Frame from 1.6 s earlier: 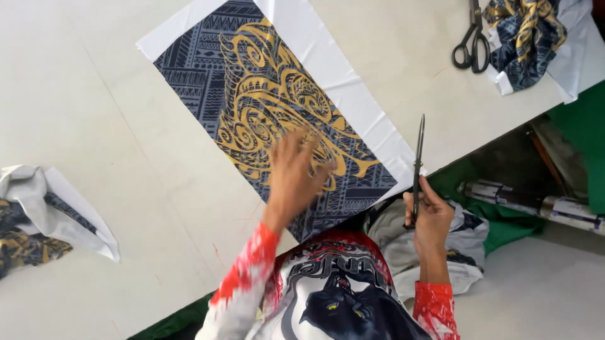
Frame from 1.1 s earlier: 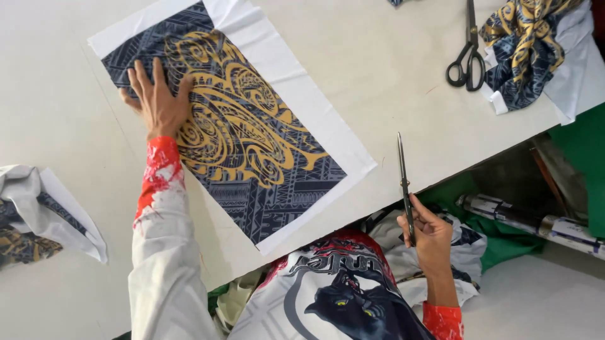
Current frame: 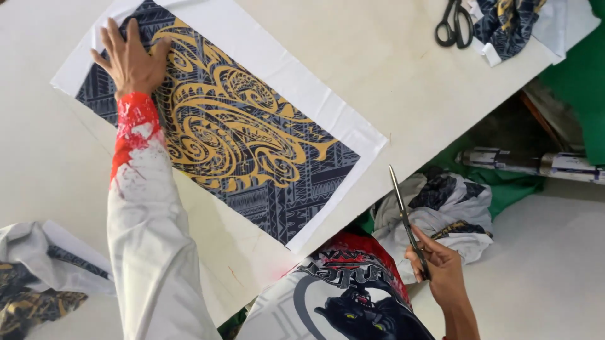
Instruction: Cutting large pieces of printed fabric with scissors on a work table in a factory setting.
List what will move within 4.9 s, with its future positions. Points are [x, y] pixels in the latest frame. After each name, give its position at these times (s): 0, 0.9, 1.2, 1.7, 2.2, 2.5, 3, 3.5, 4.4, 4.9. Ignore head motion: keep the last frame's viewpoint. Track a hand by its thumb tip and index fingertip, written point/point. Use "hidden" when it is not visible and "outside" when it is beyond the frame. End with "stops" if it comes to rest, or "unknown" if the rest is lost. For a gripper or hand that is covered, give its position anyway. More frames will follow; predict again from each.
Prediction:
navy and gold printed fabric panel: [222, 127] [214, 123] [220, 130] [241, 143] [243, 139] [242, 143] [240, 142] stops
black tailor scissors with brass pivot: [406, 222] [411, 220] [408, 197] [397, 181] [399, 185] [394, 184] [390, 180] [383, 172] [388, 175] [375, 164]
left hand: [169, 37]/[131, 16] [253, 109]/[237, 93] [343, 184]/[343, 176] [358, 176]/[357, 165] [358, 177]/[359, 169] [357, 177]/[359, 168] [354, 178]/[359, 169] [353, 178]/[359, 168] [357, 179]/[362, 164] [372, 180]/[365, 160]
right hand: [407, 254]/[414, 225] [421, 255]/[419, 225] [427, 227]/[418, 204] [415, 211]/[404, 184] [416, 211]/[404, 185] [410, 211]/[402, 184] [407, 208]/[400, 180] [398, 202]/[391, 173] [410, 203]/[400, 177] [399, 192]/[388, 170]

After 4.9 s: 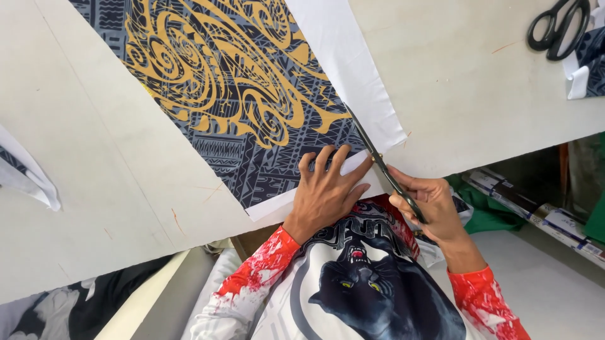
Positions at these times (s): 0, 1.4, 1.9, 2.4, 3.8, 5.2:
navy and gold printed fabric panel: [225, 76] [221, 66] [223, 65] [222, 64] stops
black tailor scissors with brass pivot: [380, 162] [362, 130] [356, 120] [344, 103] [321, 53] [300, 28]
left hand: [369, 183]/[372, 158] [363, 180]/[368, 157] [361, 180]/[365, 158] [361, 181]/[364, 156] [356, 179]/[362, 155] [355, 179]/[361, 158]
right hand: [392, 205]/[391, 175] [371, 170]/[372, 140] [364, 159]/[364, 129] [353, 143]/[353, 115] [334, 93]/[331, 70] [312, 65]/[312, 41]

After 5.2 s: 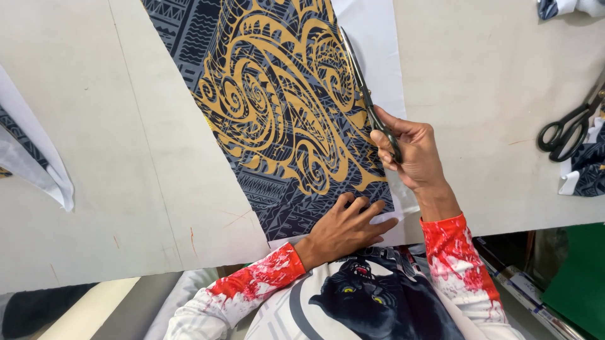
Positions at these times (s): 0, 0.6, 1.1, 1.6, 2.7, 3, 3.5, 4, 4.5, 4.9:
black tailor scissors with brass pivot: [368, 99] [364, 85] [359, 71] [354, 58] [341, 21] [338, 3] [334, 3] outside outside outside
right hand: [373, 134]/[374, 111] [367, 118]/[370, 94] [363, 103]/[364, 83] [356, 85]/[357, 66] [347, 51]/[346, 27] [345, 34]/[338, 22] [339, 32]/[337, 18] [332, 25]/[333, 4] [328, 2]/[343, 10] outside/[346, 8]

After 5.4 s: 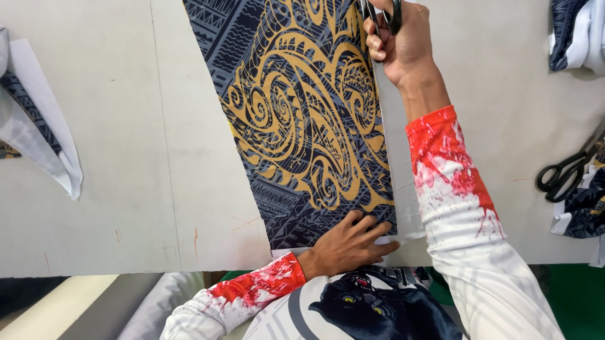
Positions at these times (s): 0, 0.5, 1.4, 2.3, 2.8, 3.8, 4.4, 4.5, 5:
navy and gold printed fabric panel: [302, 109] [303, 108] [304, 105] [286, 105] [46, 163] outside outside [71, 61] [269, 93]
black tailor scissors with brass pivot: [378, 9] [377, 3] outside [459, 119] [388, 157] [57, 206] [134, 151] [171, 168] [540, 223]
crumpled printed fabric with white backing: [31, 121] [31, 121] [31, 121] [31, 121] [31, 121] outside outside outside [246, 84]
white fabric strip: hidden hidden hidden [425, 153] [425, 153] [160, 210] [114, 220] [162, 239] [355, 277]
left hand: [382, 259]/[397, 242] [381, 260]/[396, 242] [380, 260]/[396, 241] [313, 207]/[304, 192] outside outside outside outside [239, 96]/[225, 94]
right hand: [369, 1]/[384, 23] outside/[383, 2] outside [448, 146]/[458, 113] [376, 185]/[397, 155] [81, 222]/[83, 190] [151, 192]/[172, 164] [167, 203]/[185, 173] [485, 243]/[515, 221]

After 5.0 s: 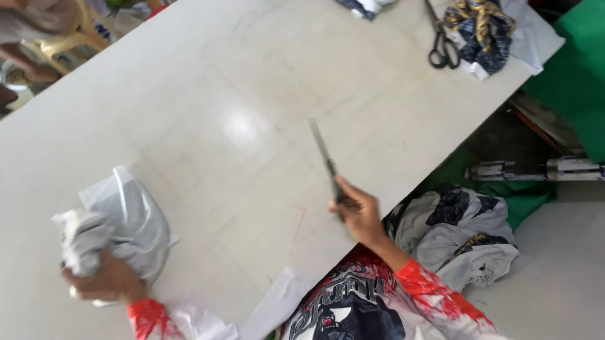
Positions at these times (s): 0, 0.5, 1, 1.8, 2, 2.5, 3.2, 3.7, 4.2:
navy and gold printed fabric panel: [118, 231] [332, 58] [452, 36] stops
black tailor scissors with brass pivot: [333, 172] [428, 110] [461, 104] [394, 63] [404, 61] [389, 63] stops
crumpled printed fabric with white backing: [85, 241] [294, 39] outside outside outside outside hidden hidden hidden
white fabric strip: [241, 316] hidden hidden outside hidden hidden hidden hidden hidden
large navy and gold printed fabric sheet: [473, 246] [473, 246] [473, 246] [473, 246] [473, 246] [473, 246] [473, 246] [445, 197] [548, 197]
left hand: [91, 251]/[77, 257] [310, 53]/[287, 51] outside outside outside [326, 172]/[322, 168] [369, 123]/[371, 121] [374, 136]/[368, 135] [394, 120]/[382, 127]
right hand: [326, 211]/[331, 181] [416, 135]/[425, 119] [445, 133]/[459, 115] [396, 87]/[398, 69] [405, 86]/[405, 69] [542, 80]/[525, 97] [496, 163]/[493, 161] [420, 205]/[432, 217] [597, 212]/[603, 213]

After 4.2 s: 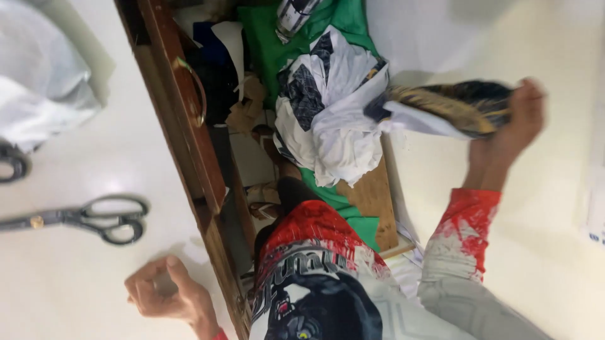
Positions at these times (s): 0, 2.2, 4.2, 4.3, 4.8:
large navy and gold printed fabric sheet: [440, 109] outside outside outside outside
left hand: [173, 254]/[174, 263] outside outside outside outside
right hand: [506, 94]/[515, 90] outside outside outside [27, 254]/[15, 272]

